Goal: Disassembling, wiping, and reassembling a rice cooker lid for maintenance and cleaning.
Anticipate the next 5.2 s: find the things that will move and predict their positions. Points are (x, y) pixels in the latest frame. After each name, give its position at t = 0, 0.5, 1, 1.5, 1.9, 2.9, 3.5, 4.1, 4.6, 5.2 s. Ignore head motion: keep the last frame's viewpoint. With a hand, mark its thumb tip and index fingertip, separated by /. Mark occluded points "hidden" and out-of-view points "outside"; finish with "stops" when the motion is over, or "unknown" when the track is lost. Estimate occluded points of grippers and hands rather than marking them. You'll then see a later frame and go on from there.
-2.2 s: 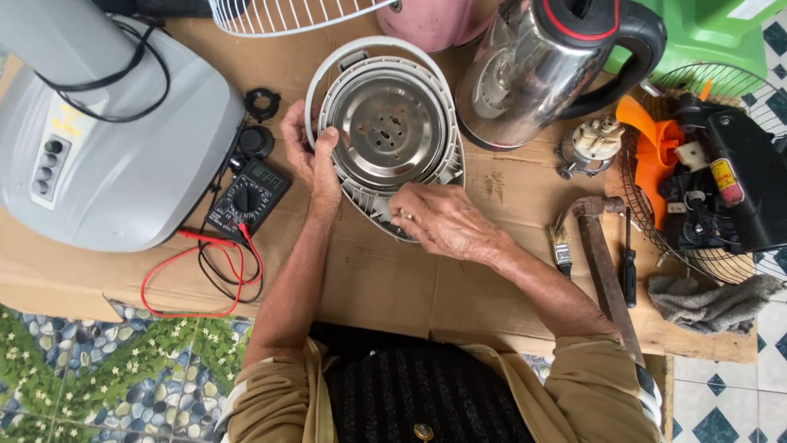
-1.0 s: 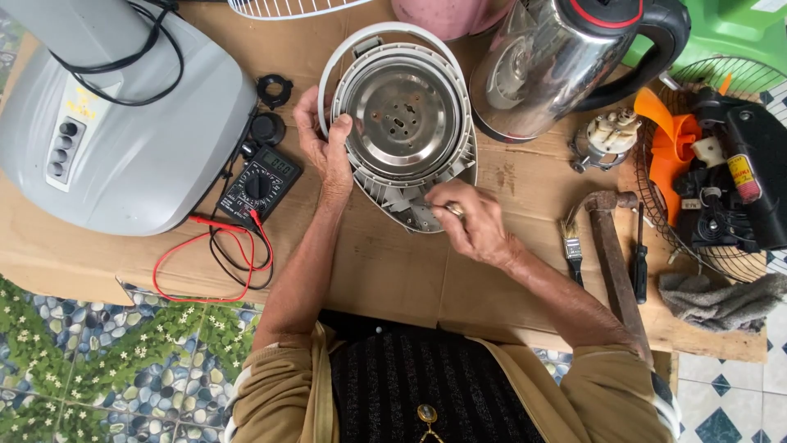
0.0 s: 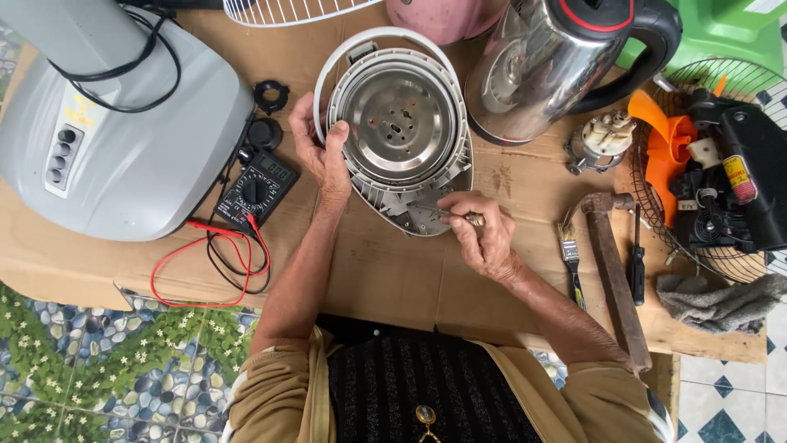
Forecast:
clear-handled screwdriver with brass cap: (455, 215) (451, 224) (424, 229) (425, 220) (452, 224) (464, 232) (512, 212) (480, 180) (498, 175) (499, 184)
right hand: (447, 214)/(448, 209) (440, 221)/(439, 214) (416, 228)/(415, 220) (422, 218)/(419, 212) (445, 225)/(443, 220) (451, 233)/(451, 228) (493, 210)/(491, 206) (473, 183)/(475, 175) (493, 177)/(497, 172) (521, 191)/(523, 186)

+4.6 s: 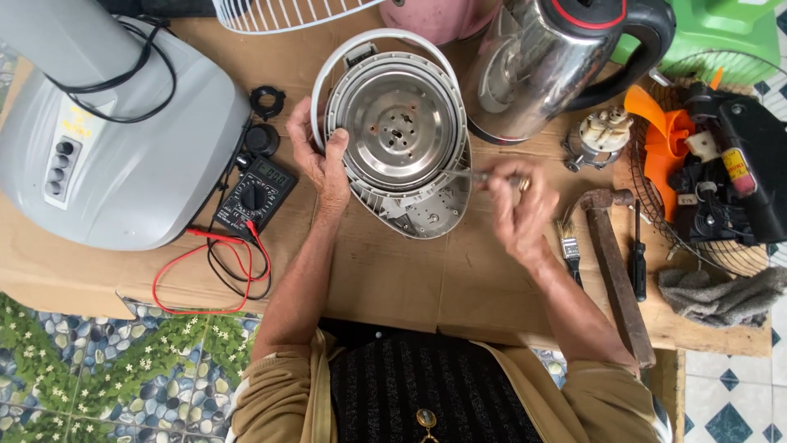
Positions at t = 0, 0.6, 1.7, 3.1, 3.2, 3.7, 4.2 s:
clear-handled screwdriver with brass cap: (492, 178) (493, 187) (496, 188) (456, 196) (453, 204) (417, 209) (460, 238)
right hand: (487, 180)/(491, 175) (516, 193)/(517, 188) (505, 188)/(508, 185) (458, 197)/(464, 190) (449, 206)/(454, 198) (420, 246)/(425, 239) (441, 236)/(444, 225)

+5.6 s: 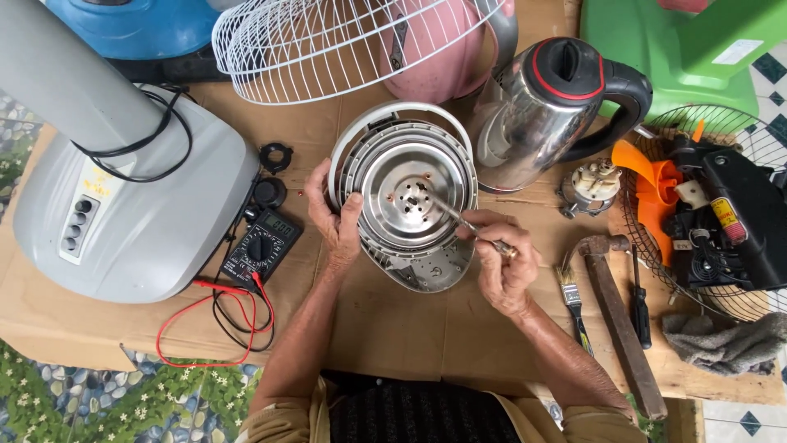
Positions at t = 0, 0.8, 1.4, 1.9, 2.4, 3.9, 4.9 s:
white rice cooker with steel interior: (407, 194) (405, 194) (403, 182) (406, 181) stops
clear-handled screwdriver with brass cap: (475, 229) (482, 237) (474, 280) (465, 275) (474, 266) (474, 265) (432, 249)
left hand: (359, 194)/(330, 163) (358, 190)/(331, 161) (349, 178)/(323, 158) (354, 176)/(327, 155) (353, 172)/(327, 151) (358, 171)/(329, 149) (362, 174)/(332, 150)
right hand: (473, 243)/(473, 235) (483, 241)/(486, 235) (483, 288)/(482, 279) (474, 284)/(474, 274) (488, 270)/(483, 263) (483, 268)/(484, 262) (431, 247)/(427, 232)

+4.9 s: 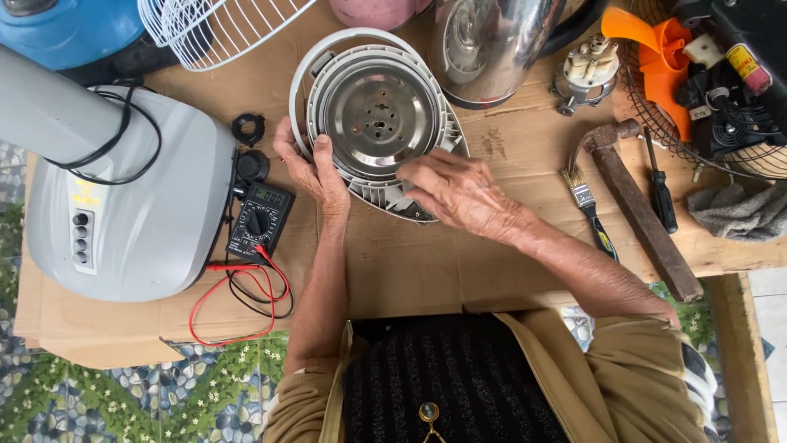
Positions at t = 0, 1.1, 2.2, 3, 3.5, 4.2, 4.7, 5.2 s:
clear-handled screwdriver with brass cap: (409, 188) (413, 178) (412, 187) (412, 188) (409, 189) (395, 182) (390, 197) (395, 184)
right hand: (409, 187)/(400, 172) (406, 188)/(398, 169) (414, 188)/(405, 184) (414, 189)/(405, 186) (411, 190)/(407, 188) (400, 195)/(386, 176) (390, 203)/(386, 189) (398, 191)/(386, 178)

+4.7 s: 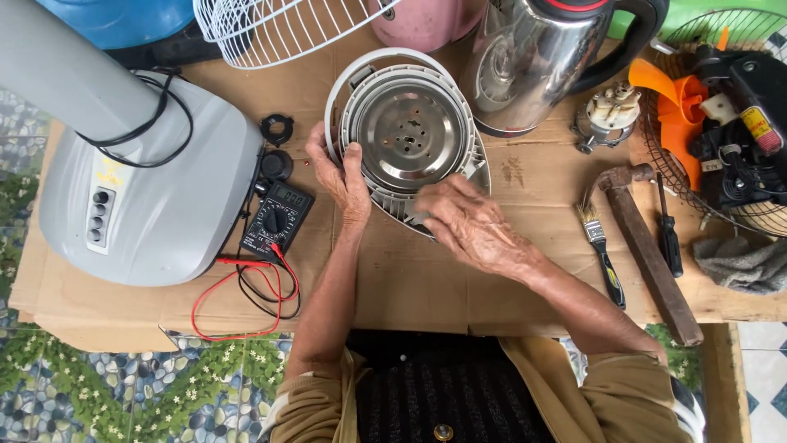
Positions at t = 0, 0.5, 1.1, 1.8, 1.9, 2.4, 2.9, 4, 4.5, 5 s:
clear-handled screwdriver with brass cap: (422, 212) (429, 200) (461, 191) (431, 201) (435, 205) (427, 199) (465, 177) (465, 168) (478, 154) (484, 150)
right hand: (421, 217)/(419, 203) (431, 207)/(421, 192) (447, 198)/(447, 180) (421, 210)/(423, 195) (427, 212)/(422, 201) (421, 201)/(417, 192) (451, 191)/(448, 175) (453, 182)/(451, 164) (468, 167)/(473, 144) (469, 161)/(472, 143)

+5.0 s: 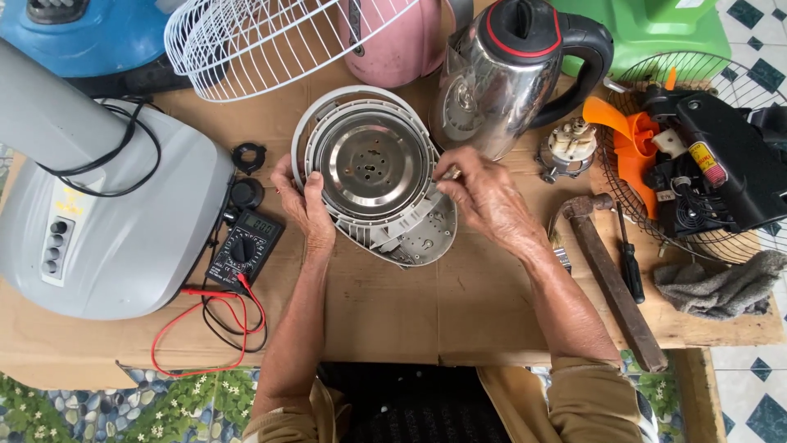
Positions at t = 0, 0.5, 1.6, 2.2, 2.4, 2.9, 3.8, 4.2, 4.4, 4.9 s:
clear-handled screwdriver with brass cap: (449, 175) (443, 190) (513, 151) (463, 162) (467, 176) (479, 159) (425, 213) (416, 223) (407, 230) (416, 225)
left hand: (316, 170)/(290, 154) (315, 170)/(291, 154) (314, 171)/(290, 155) (316, 171)/(291, 154) (316, 171)/(291, 154) (319, 172)/(294, 154) (315, 167)/(294, 156) (318, 170)/(306, 158) (319, 169)/(307, 160) (316, 168)/(305, 169)
right hand: (436, 185)/(438, 168) (431, 194)/(432, 184) (487, 146)/(490, 146) (451, 166)/(453, 159) (456, 180)/(456, 170) (463, 158)/(469, 151) (413, 226)/(410, 216) (404, 234)/(403, 225) (398, 239)/(399, 229) (402, 236)/(403, 220)

